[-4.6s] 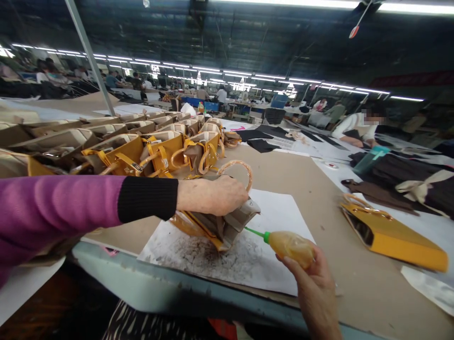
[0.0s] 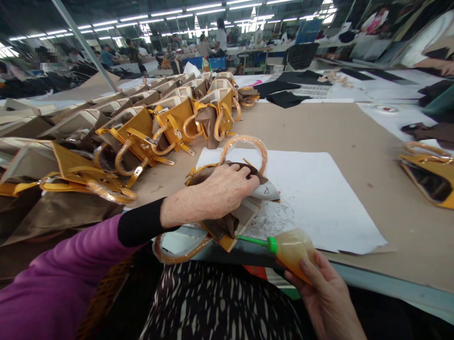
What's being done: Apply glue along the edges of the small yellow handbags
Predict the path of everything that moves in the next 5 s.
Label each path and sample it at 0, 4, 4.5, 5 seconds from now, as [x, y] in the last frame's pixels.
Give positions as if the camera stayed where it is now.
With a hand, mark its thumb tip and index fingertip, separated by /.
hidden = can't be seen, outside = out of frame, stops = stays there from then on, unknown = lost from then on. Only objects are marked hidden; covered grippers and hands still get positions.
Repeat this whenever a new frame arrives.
small yellow handbag with brown lining: [224, 204] [245, 180] [242, 180] [272, 177]
glue squeeze bottle with green nozzle: [294, 252] hidden hidden outside
left hand: [239, 188]/[247, 189] [280, 229]/[284, 229] [283, 183]/[267, 158] [244, 177]/[252, 187]

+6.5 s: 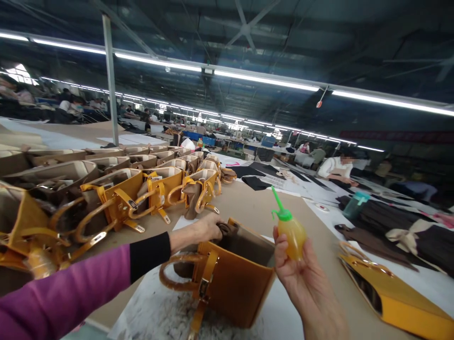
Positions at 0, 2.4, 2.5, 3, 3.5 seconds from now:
small yellow handbag with brown lining: [231, 274] [194, 308] [194, 306] [195, 305] hidden
glue squeeze bottle with green nozzle: [292, 236] [323, 305] [322, 305] [310, 294] [323, 298]
left hand: [217, 239]/[224, 236] [253, 221]/[250, 230] [254, 225]/[250, 233] [249, 261]/[247, 253] unknown
right hand: [300, 235]/[288, 225] [330, 320]/[327, 294] [329, 320]/[327, 293] [313, 306]/[315, 285] [322, 307]/[328, 287]

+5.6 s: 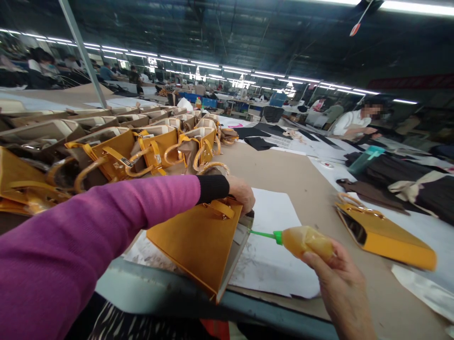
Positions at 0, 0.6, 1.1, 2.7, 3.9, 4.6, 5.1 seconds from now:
small yellow handbag with brown lining: [202, 241] [202, 241] [202, 241] hidden [202, 221] [190, 239] [186, 247]
glue squeeze bottle with green nozzle: [306, 243] [300, 245] [299, 248] [288, 255] [268, 242] [263, 255] [265, 263]
right hand: [305, 247]/[314, 236] [299, 249]/[306, 239] [297, 250]/[303, 240] [290, 263]/[295, 249] [266, 248]/[270, 235] [262, 258]/[265, 245] [263, 266]/[265, 252]

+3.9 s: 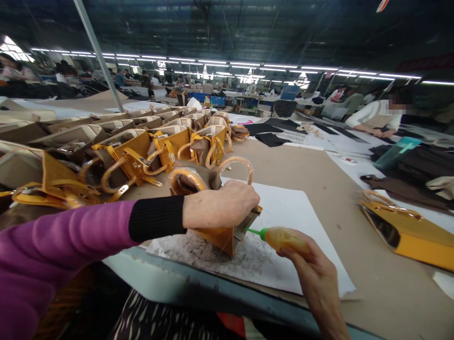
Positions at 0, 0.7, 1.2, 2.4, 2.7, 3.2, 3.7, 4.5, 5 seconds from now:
small yellow handbag with brown lining: [219, 217] [208, 235] [204, 242] [198, 243] [196, 245] [194, 253] [197, 247] stops
glue squeeze bottle with green nozzle: [286, 241] [281, 253] [284, 261] [275, 282] [269, 290] [264, 303] [267, 294] [260, 293] [260, 296]
left hand: [242, 208]/[247, 210] [230, 243]/[236, 234] [226, 249]/[231, 239] [205, 264]/[226, 245] [199, 269]/[221, 252] [201, 267]/[213, 261] [201, 264]/[207, 262] [207, 261]/[208, 262] [207, 259]/[209, 261]
right hand: [285, 247]/[288, 233] [281, 256]/[283, 244] [282, 264]/[283, 251] [276, 287]/[276, 267] [270, 297]/[271, 274] [265, 309]/[266, 283] [266, 301]/[267, 278] [260, 297]/[259, 275] [261, 302]/[261, 278]

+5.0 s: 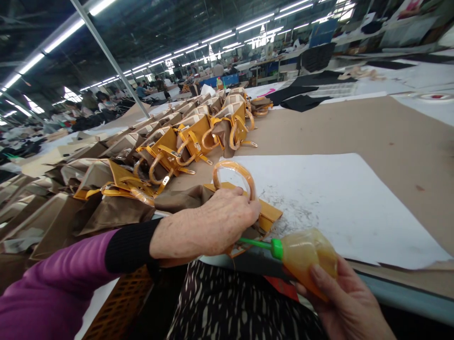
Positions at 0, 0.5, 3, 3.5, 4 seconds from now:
glue squeeze bottle with green nozzle: [309, 259] [317, 271] hidden [329, 259] [326, 240]
left hand: [245, 224]/[248, 226] [245, 224]/[250, 226] [240, 223]/[247, 228] [239, 218]/[249, 224] [237, 210]/[245, 221]
right hand: [310, 262]/[307, 244] [318, 273]/[318, 251] unknown

